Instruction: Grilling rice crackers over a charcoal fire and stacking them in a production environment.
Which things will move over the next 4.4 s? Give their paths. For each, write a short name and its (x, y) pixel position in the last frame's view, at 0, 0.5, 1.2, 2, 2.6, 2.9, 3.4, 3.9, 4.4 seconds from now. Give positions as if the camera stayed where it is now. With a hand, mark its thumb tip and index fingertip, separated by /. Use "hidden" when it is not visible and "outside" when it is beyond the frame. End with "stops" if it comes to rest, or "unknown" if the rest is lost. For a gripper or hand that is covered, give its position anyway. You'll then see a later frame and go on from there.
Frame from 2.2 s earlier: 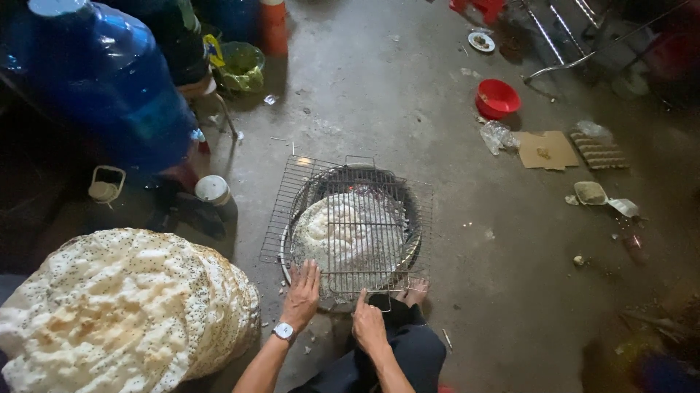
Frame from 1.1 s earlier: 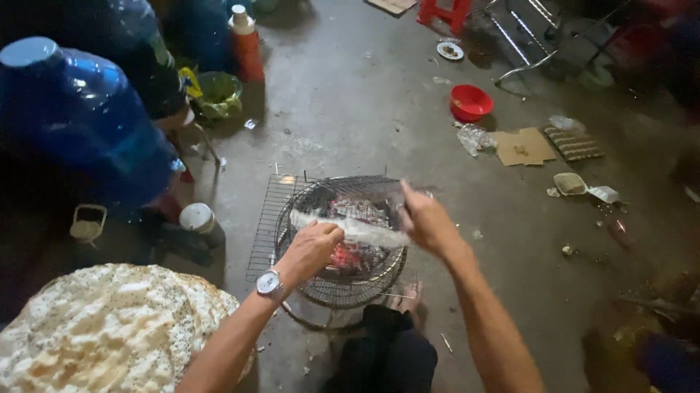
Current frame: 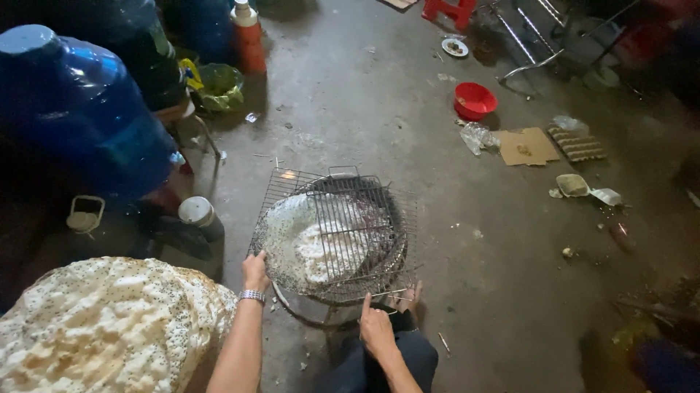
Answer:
round sesame rice cracker: (315, 241) (317, 241) (317, 239) (318, 240) (318, 241) (320, 239) (322, 234) (347, 250) (339, 254)
wire grill rack with handles: (364, 237) (370, 235) (371, 233) (369, 234) (369, 235) (371, 234) (381, 219) (373, 171) (370, 233)
left hand: (263, 251)/(265, 256) (268, 254)/(261, 254) (267, 253)/(268, 254) (271, 253)/(269, 255) (272, 254)/(271, 256) (272, 251)/(273, 254) (291, 229)/(289, 237) (352, 291)/(355, 279) (342, 306)/(344, 286)
right hand: (361, 318)/(370, 293) (364, 318)/(372, 293) (362, 318)/(373, 293) (363, 319)/(372, 293) (364, 319)/(372, 294) (363, 320)/(372, 294) (406, 259)/(409, 229) (417, 170)/(425, 166) (363, 311)/(372, 281)

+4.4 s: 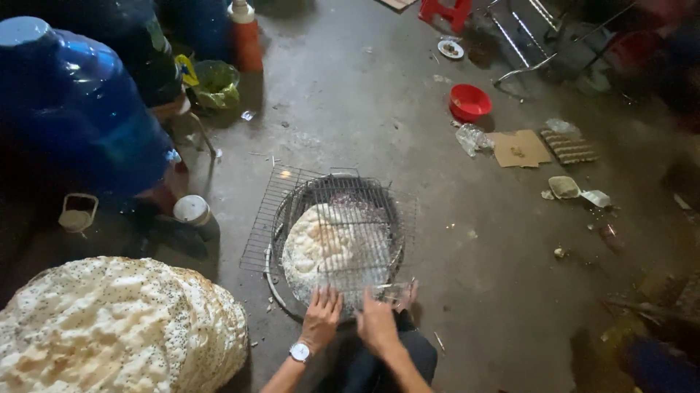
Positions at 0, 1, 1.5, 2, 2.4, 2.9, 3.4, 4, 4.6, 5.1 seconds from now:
round sesame rice cracker: (336, 258) (343, 263) (343, 263) (343, 263) (343, 263) (343, 263) (343, 263) (343, 263) (335, 261) (348, 246)
wire grill rack with handles: (367, 237) (372, 238) (374, 238) (372, 240) (373, 241) (372, 241) (373, 239) (371, 239) (365, 223) (375, 190)
left hand: (338, 310)/(341, 291) (316, 357)/(321, 332) (315, 346)/(319, 322) (317, 342)/(322, 321) (319, 341)/(323, 318) (320, 341)/(324, 316) (323, 340)/(325, 315) (322, 338)/(324, 313) (344, 312)/(350, 292) (352, 269)/(358, 259)
right hand: (360, 315)/(369, 286) (355, 324)/(361, 297) (357, 324)/(362, 298) (356, 326)/(361, 299) (356, 326)/(361, 300) (355, 326)/(361, 300) (355, 325)/(361, 300) (354, 324)/(360, 298) (367, 300)/(373, 267) (398, 215)/(404, 176)

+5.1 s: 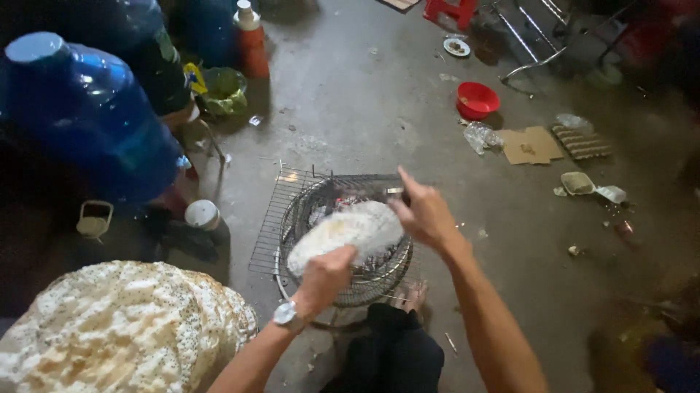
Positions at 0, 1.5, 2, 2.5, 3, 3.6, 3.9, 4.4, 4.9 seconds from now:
round sesame rice cracker: (346, 239) (318, 242) (318, 242) (319, 243) (317, 244) (318, 243) (318, 243) (319, 243) (344, 228)
wire grill rack with handles: (370, 182) (374, 231) (374, 232) (374, 231) (371, 233) (370, 233) (370, 232) (371, 232) (371, 170)
left hand: (349, 261)/(355, 251) (264, 266)/(255, 261) (313, 311)/(304, 286) (326, 292)/(320, 259) (316, 290)/(322, 257) (315, 288)/(322, 256) (315, 289)/(321, 256) (318, 284)/(326, 259) (310, 227)/(316, 222)
right hand: (392, 206)/(398, 168) (364, 315)/(375, 289) (364, 315)/(376, 290) (365, 316)/(377, 290) (363, 317)/(375, 291) (363, 318)/(374, 291) (362, 315)/(374, 290) (370, 314)/(380, 286) (399, 177)/(403, 147)

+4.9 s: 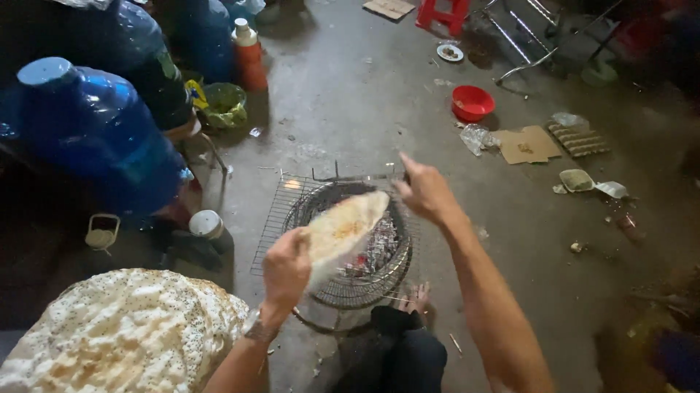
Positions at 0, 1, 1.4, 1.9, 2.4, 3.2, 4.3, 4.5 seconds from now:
round sesame rice cracker: (341, 237) (353, 254) stops
wire grill rack with handles: (366, 179) (367, 241) (370, 241) (370, 240) (370, 241) (371, 241) (367, 243) (372, 230)
left hand: (308, 238)/(313, 232) (307, 295)/(332, 297) (297, 312)/(319, 313) (297, 311)/(314, 311) (303, 311)/(312, 308) (307, 312)/(311, 307) (317, 294)/(319, 268) (332, 282)/(345, 268)
right hand: (394, 185)/(397, 155) (348, 325)/(355, 299) (346, 324)/(358, 300) (347, 322)/(358, 299) (345, 323)/(358, 300) (348, 323)/(358, 301) (352, 325)/(363, 297) (372, 298)/(382, 264)

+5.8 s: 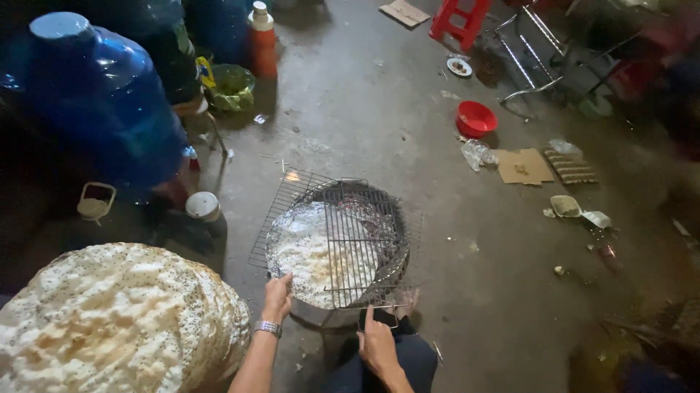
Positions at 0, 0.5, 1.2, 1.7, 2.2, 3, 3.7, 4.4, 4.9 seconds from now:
left hand: (289, 274)/(284, 280) (287, 296)/(292, 296) (295, 320)/(296, 316) (300, 319)/(296, 308) (310, 319)/(306, 296) (304, 306)/(319, 275) (309, 299)/(319, 273) (311, 299)/(320, 274) (324, 270)/(328, 263)
right hand: (360, 334)/(371, 305) (361, 331)/(372, 306) (363, 329)/(373, 305) (362, 330)/(372, 305) (363, 329)/(371, 305) (366, 329)/(372, 305) (361, 332)/(370, 306) (365, 332)/(371, 308) (378, 310)/(384, 281)

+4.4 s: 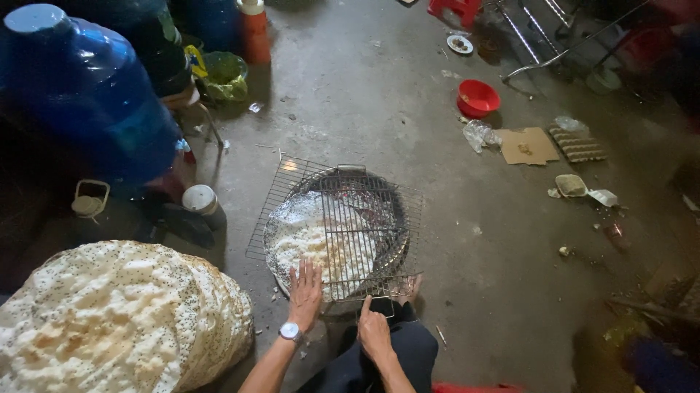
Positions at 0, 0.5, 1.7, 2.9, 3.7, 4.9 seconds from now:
round sesame rice cracker: (320, 247) (318, 230) (334, 253) stops
left hand: (310, 287)/(318, 262) (322, 259)/(326, 252) (299, 280)/(306, 278) (290, 303)/(295, 271) (292, 297)/(299, 268) (296, 291)/(301, 263)
right hand: (363, 320)/(370, 296) (376, 299)/(383, 270) (345, 325)/(355, 296) (349, 324)/(353, 297) stops

